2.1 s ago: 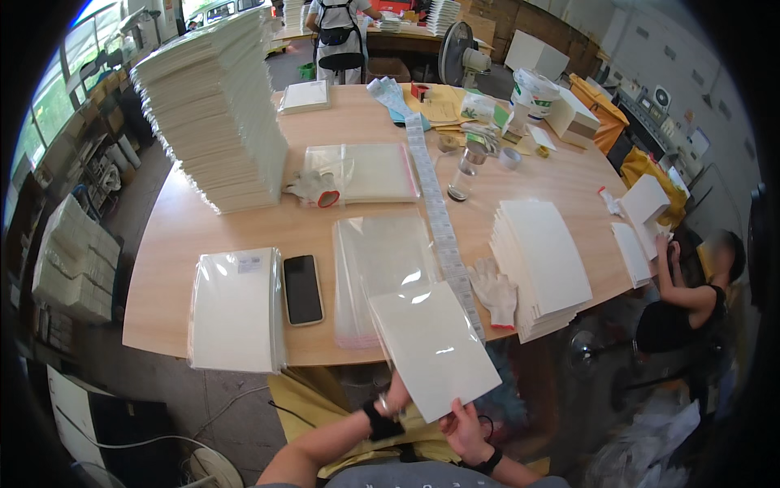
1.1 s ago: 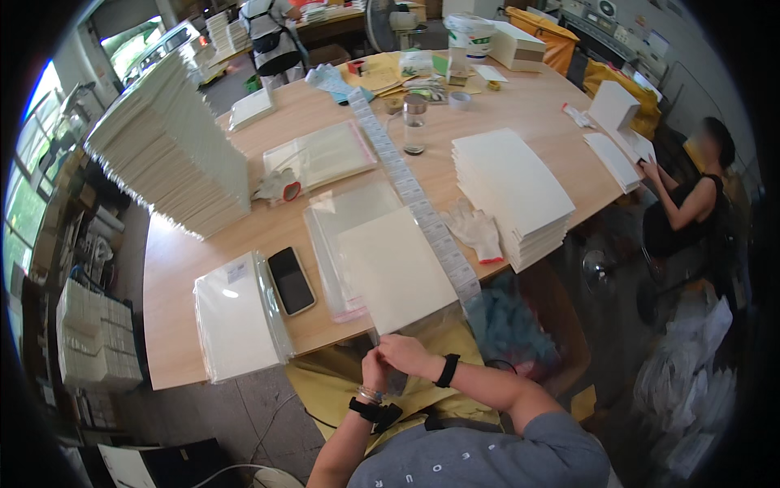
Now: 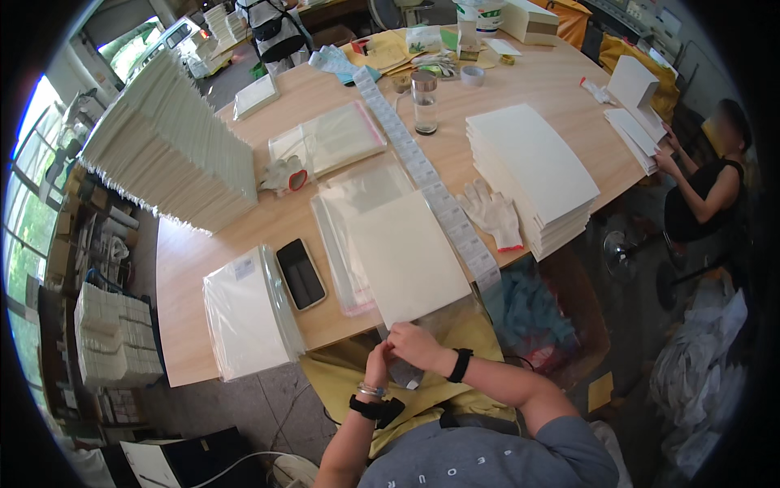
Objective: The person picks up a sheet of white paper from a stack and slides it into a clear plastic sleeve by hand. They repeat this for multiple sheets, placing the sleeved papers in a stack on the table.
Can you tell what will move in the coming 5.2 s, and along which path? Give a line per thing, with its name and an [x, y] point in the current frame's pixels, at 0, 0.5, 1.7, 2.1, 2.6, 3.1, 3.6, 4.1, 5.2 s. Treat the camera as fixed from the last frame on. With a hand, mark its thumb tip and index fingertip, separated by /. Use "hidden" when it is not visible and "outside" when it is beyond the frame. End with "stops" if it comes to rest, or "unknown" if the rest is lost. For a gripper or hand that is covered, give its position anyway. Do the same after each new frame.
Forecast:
white paper sheet in clear sleeve: [407, 257] [408, 262] [413, 277] [403, 274] [408, 275] [411, 283] [403, 276] [240, 318] [243, 315]
small printed sticker label: hidden hidden hidden [489, 286] [447, 246] [410, 236] [404, 226] [235, 272] hidden
left hand: [382, 341]/[394, 343] [378, 347]/[381, 343] [381, 341]/[373, 337] [473, 281]/[467, 293] [461, 308]/[457, 297] [399, 349]/[396, 344] [384, 335]/[376, 314] [223, 366]/[214, 351] [281, 362]/[276, 347]
right hand: [393, 349]/[395, 344] [549, 321]/[547, 315] [496, 276]/[502, 275] [507, 286]/[503, 277] [463, 236]/[459, 232] [414, 225]/[416, 215] [462, 307]/[459, 289] [279, 345]/[273, 334] [497, 347]/[500, 333]

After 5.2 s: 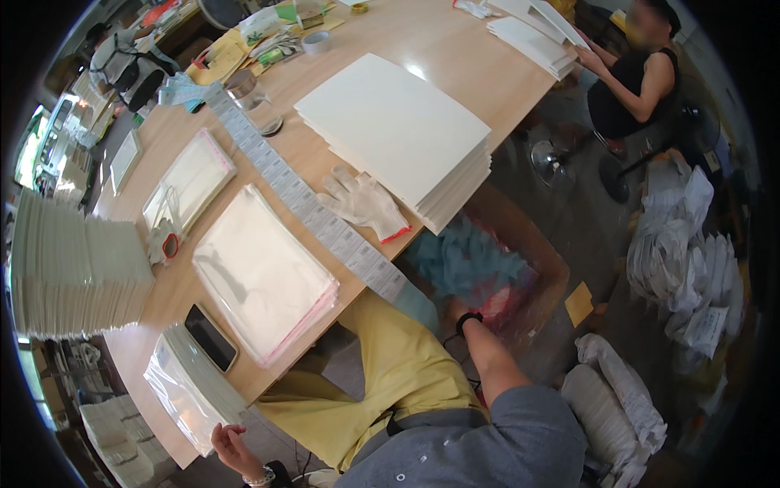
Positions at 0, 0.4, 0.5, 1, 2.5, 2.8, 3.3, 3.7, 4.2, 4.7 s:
white paper sheet: [392, 128] [392, 128] [392, 128] [392, 128] [341, 304] [333, 300] [343, 308] [293, 276] [293, 280] [296, 283]
clear plastic sleeve: [264, 273] [264, 273] [264, 273] [264, 273] [250, 269] [241, 272] [331, 306] [292, 278] [290, 284] [292, 287]
left hand: [230, 436]/[220, 425] [243, 429]/[243, 423] [244, 430]/[244, 424] [264, 430]/[266, 427] [254, 308]/[255, 310] [263, 320]/[270, 315] [336, 327]/[342, 316] [347, 341]/[347, 337] [317, 367]/[330, 359] [314, 378]/[313, 373]
right hand: [443, 310]/[441, 294] [445, 297]/[448, 290] [467, 278]/[469, 274] [465, 190]/[454, 190] [412, 310]/[407, 310] [401, 314]/[396, 310] [398, 346]/[393, 342] [338, 319]/[332, 314] [325, 374]/[324, 370] [474, 277]/[472, 271]

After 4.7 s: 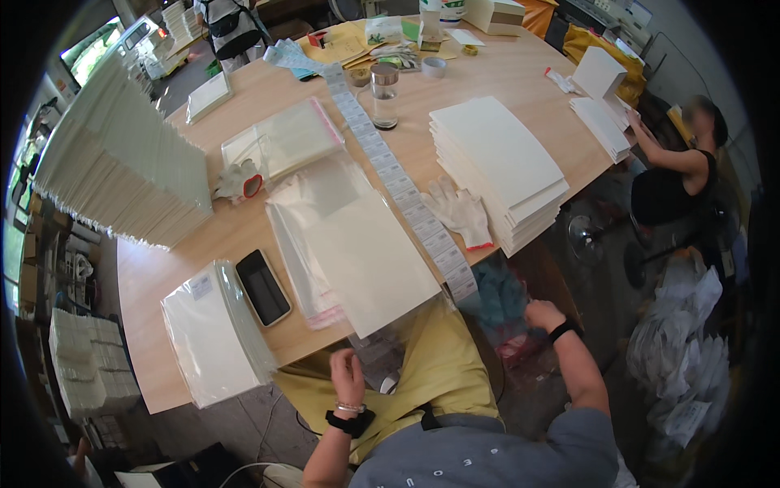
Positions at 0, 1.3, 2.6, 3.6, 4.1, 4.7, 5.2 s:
white paper sheet: [370, 262] [375, 281] [377, 289] [209, 337] stops
white paper sheet: [497, 150] [497, 150] [497, 150] [497, 150] [497, 150] [496, 138] [440, 295]
clear plastic sleeve: [370, 262] [376, 282] [376, 289] [208, 337] stops
long strip of sticker labels: [395, 181] [399, 183] [378, 171] stops
small printed sticker label: hidden [460, 287] [370, 238] [201, 285] stops
left hand: [356, 356]/[357, 351] [343, 346]/[343, 347] [365, 359]/[363, 355] [200, 387]/[190, 375] [219, 410]/[203, 400] [349, 308]/[342, 295] [332, 280]/[331, 274]
right hand: [523, 308]/[521, 303] [471, 286]/[477, 283] [372, 230]/[372, 216] [248, 365]/[241, 353] [453, 249]/[450, 239] [541, 168]/[533, 176] [510, 307]/[500, 302]

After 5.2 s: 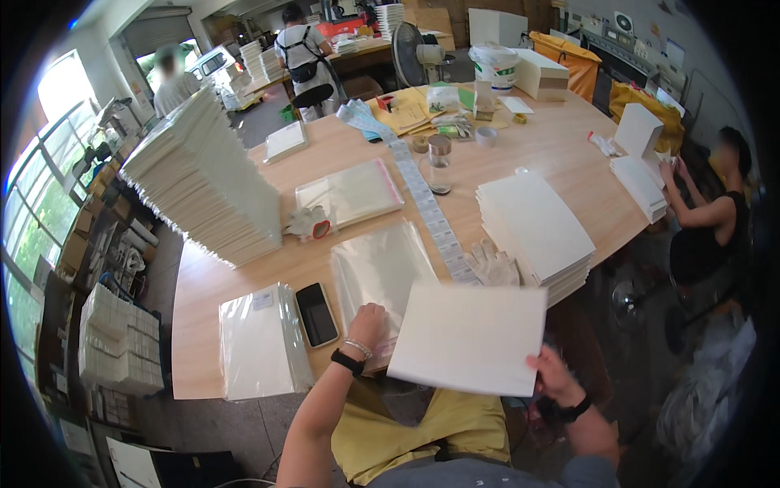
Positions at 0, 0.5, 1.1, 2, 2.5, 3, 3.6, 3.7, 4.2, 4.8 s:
white paper sheet: [469, 338] [452, 330] [450, 342] [419, 305] [415, 310] [418, 314] [417, 324] stops
clear plastic sleeve: [384, 278] [383, 284] [446, 339] [419, 305] [416, 310] [418, 314] [417, 324] stops
long strip of sticker labels: [430, 215] [430, 215] [430, 215] [430, 215] [430, 215] [430, 215] [430, 215] [430, 215] [443, 239] [432, 225]
small printed sticker label: hidden hidden hidden hidden hidden hidden hidden hidden [504, 341] [429, 286]
left hand: [380, 319]/[381, 313] [383, 307]/[385, 313] [449, 368]/[451, 360] [393, 382]/[408, 381] [385, 384]/[386, 378] [396, 386]/[396, 380] [384, 378]/[391, 382] [384, 378]/[387, 381] [494, 331]/[483, 342] [399, 389]/[390, 380]
right hand: [530, 354]/[522, 350] [490, 367]/[491, 364] [468, 390]/[462, 386] [402, 389]/[404, 385] [551, 363]/[548, 358] [480, 351]/[478, 348] [484, 344]/[487, 340] [503, 337]/[508, 336] [518, 343]/[516, 337] [436, 273]/[435, 272]

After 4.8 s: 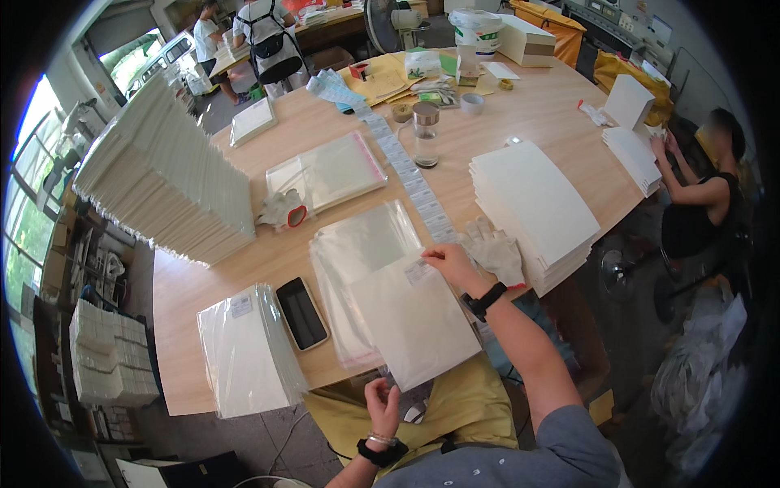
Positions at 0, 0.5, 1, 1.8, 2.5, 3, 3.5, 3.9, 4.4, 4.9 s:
white paper sheet: [412, 320] [415, 320] [282, 323] [242, 356] stops
white paper sheet: [535, 201] [535, 201] [535, 201] [535, 201] [532, 198] [510, 251] [447, 316] [448, 317] [432, 318] [416, 296]
clear plastic sleeve: [412, 320] [415, 320] [282, 323] [242, 356] stops
clear plastic sleeve: hidden hidden [376, 283] [376, 283] [376, 283] [377, 279] [371, 272] [373, 281] [426, 314] [416, 297]
small printed sticker label: [418, 272] [412, 270] [284, 255] [239, 309] stops
left hand: [398, 388]/[387, 379] [399, 384]/[399, 380] [254, 402]/[245, 387] [362, 376]/[355, 361] [385, 325]/[381, 318] [373, 300]/[373, 296] [362, 292]/[361, 296] [398, 315]/[392, 307] [439, 373]/[443, 366] [405, 376]/[416, 373]
right hand: [425, 259]/[424, 258] [441, 269]/[449, 265] [347, 360]/[336, 340] [519, 285]/[511, 287] [585, 245]/[577, 245] [569, 281]/[563, 274] [504, 342]/[501, 340] [497, 348]/[495, 347] [465, 364]/[461, 362] [442, 375]/[439, 368]

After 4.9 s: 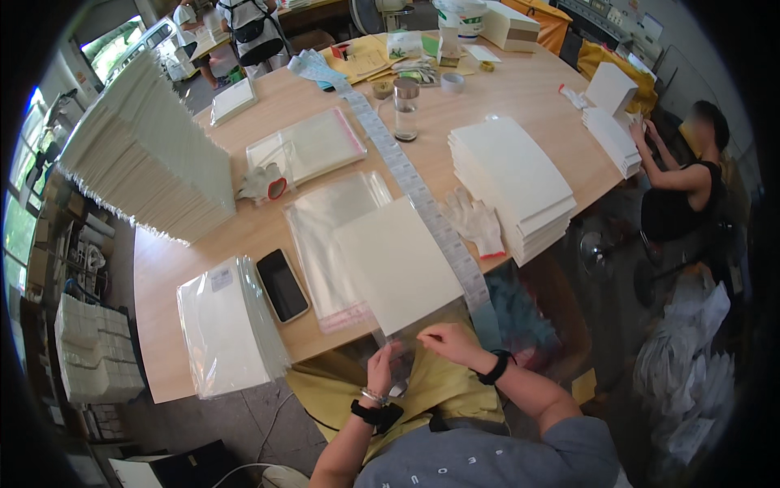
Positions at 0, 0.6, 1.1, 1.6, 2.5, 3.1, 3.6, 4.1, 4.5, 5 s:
white paper sheet: [397, 264] [398, 267] [401, 267] [397, 275] [395, 274] [401, 282] [403, 281] [292, 281] [217, 331] [217, 332]
clear plastic sleeve: [397, 264] [397, 267] [400, 268] [396, 275] [395, 274] [401, 282] [403, 281] [292, 281] [217, 331] [217, 332]
long strip of sticker labels: [417, 198] [417, 198] [417, 198] [417, 198] [406, 172] stops
small printed sticker label: hidden hidden hidden hidden [485, 286] [405, 228] [398, 231] [301, 213] [218, 278] [213, 280]
left hand: [387, 346]/[398, 343] [373, 353]/[388, 354] [382, 352]/[385, 345] [371, 337]/[369, 346] [475, 275]/[463, 288] [371, 351]/[363, 343] [391, 346]/[386, 338] [275, 365]/[262, 347] [206, 380]/[196, 365] [249, 382]/[249, 375]
right hand: [424, 342]/[421, 336] [576, 274]/[575, 276] [469, 311]/[465, 309] [455, 296]/[461, 295] [503, 288]/[499, 282] [414, 221]/[413, 219] [425, 220]/[430, 215] [369, 317]/[360, 295] [255, 352]/[246, 338] [507, 227]/[510, 213]

